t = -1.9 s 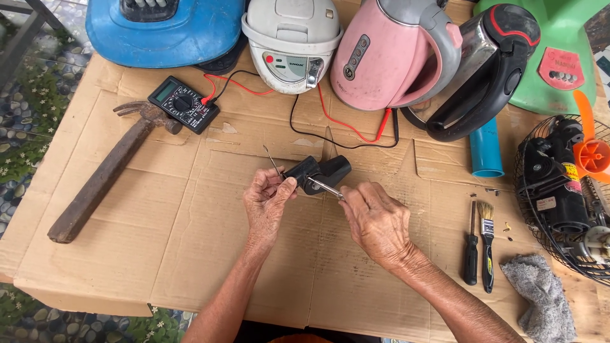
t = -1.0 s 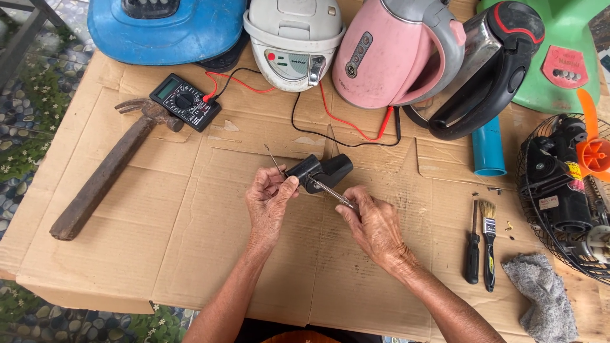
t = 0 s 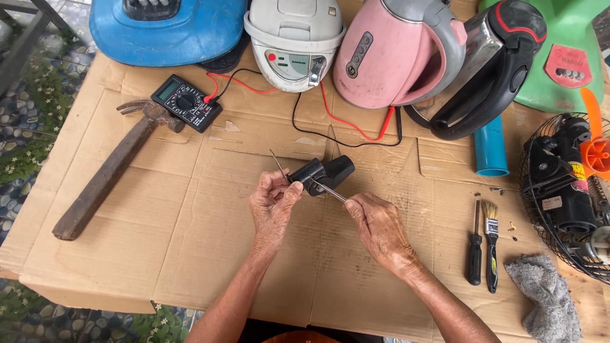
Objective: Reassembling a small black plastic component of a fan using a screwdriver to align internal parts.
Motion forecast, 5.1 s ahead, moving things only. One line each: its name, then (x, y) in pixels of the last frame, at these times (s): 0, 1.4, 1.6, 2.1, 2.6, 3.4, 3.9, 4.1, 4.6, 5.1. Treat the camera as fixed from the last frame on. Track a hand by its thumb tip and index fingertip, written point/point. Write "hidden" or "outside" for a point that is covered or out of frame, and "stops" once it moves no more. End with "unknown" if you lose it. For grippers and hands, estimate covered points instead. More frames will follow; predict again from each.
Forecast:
clear-handled tester screwdriver: (346, 202) (351, 207) (351, 209) (352, 213) (349, 217) (349, 215) (350, 215) (351, 216) (350, 216) (347, 212)
left hand: (300, 182)/(289, 171) (303, 188)/(292, 176) (304, 189)/(292, 177) (305, 191)/(292, 178) (305, 192)/(292, 179) (306, 191)/(293, 179) (306, 193)/(294, 181) (306, 192)/(293, 180) (306, 193)/(293, 181) (300, 193)/(288, 182)
right hand: (350, 201)/(350, 210) (346, 208)/(352, 204) (346, 210)/(353, 204) (343, 215)/(355, 208) (340, 218)/(350, 210) (344, 217)/(349, 212) (345, 217)/(349, 215) (345, 219)/(352, 214) (341, 218)/(350, 213) (345, 214)/(345, 208)

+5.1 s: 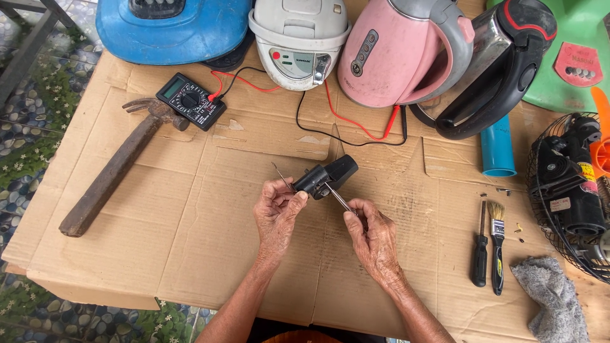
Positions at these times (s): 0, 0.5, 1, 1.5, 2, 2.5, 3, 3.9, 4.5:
right hand: (349, 213)/(348, 207) (347, 216)/(344, 209) (347, 215)/(344, 208) (350, 214)/(352, 200) (355, 218)/(357, 210) (359, 216)/(361, 209) (350, 221)/(365, 211) (363, 219)/(375, 211) (361, 221)/(374, 217)

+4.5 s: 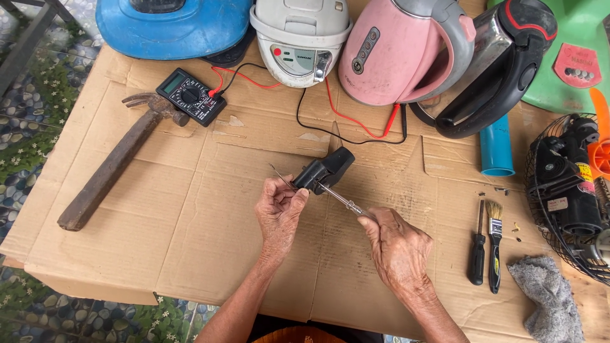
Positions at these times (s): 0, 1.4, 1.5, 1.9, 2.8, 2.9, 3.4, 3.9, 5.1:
black plastic fan neck joint with metal link: (323, 171) (322, 171) (322, 171) (322, 172) (316, 170) (316, 169) (317, 171) (327, 167) (315, 182)
clear-handled tester screwdriver: (355, 208) (353, 206) (353, 206) (350, 206) (342, 200) (341, 202) (342, 202) (348, 220) (345, 213)
left hand: (305, 191)/(294, 183) (302, 191)/(292, 182) (302, 190)/(291, 183) (300, 189)/(290, 182) (293, 184)/(284, 175) (292, 184)/(283, 175) (293, 186)/(283, 175) (295, 193)/(285, 184) (295, 193)/(281, 199)
right hand: (362, 219)/(375, 215) (361, 215)/(374, 215) (357, 218)/(373, 208) (352, 216)/(371, 215) (344, 212)/(361, 208) (342, 213)/(355, 203) (347, 210)/(361, 210) (350, 233)/(364, 222) (350, 225)/(360, 220)

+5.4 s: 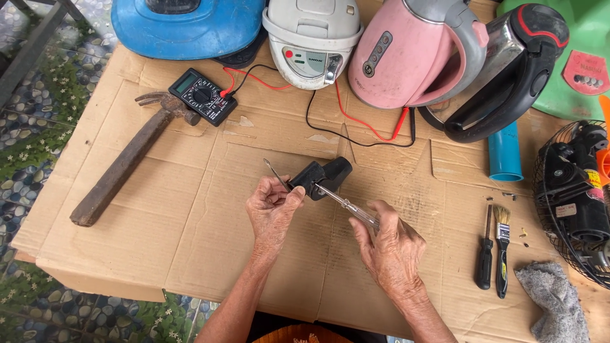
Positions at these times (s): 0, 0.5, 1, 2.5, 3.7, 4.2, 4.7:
black plastic fan neck joint with metal link: (319, 179) (319, 179) (318, 176) (320, 176) (323, 192) (329, 195) (324, 191)
clear-handled tester screwdriver: (352, 208) (351, 205) (345, 212) (353, 218) (346, 231) (343, 233) (344, 228)
left hand: (301, 190)/(288, 194) (302, 190)/(290, 188) (301, 193)/(290, 189) (306, 200)/(293, 186) (288, 202)/(284, 201) stops
right hand: (356, 218)/(372, 207) (354, 210)/(369, 213) (348, 222)/(357, 210) (358, 228)/(360, 217) (351, 242)/(355, 230) (344, 242)/(352, 229) (346, 238)/(355, 223)

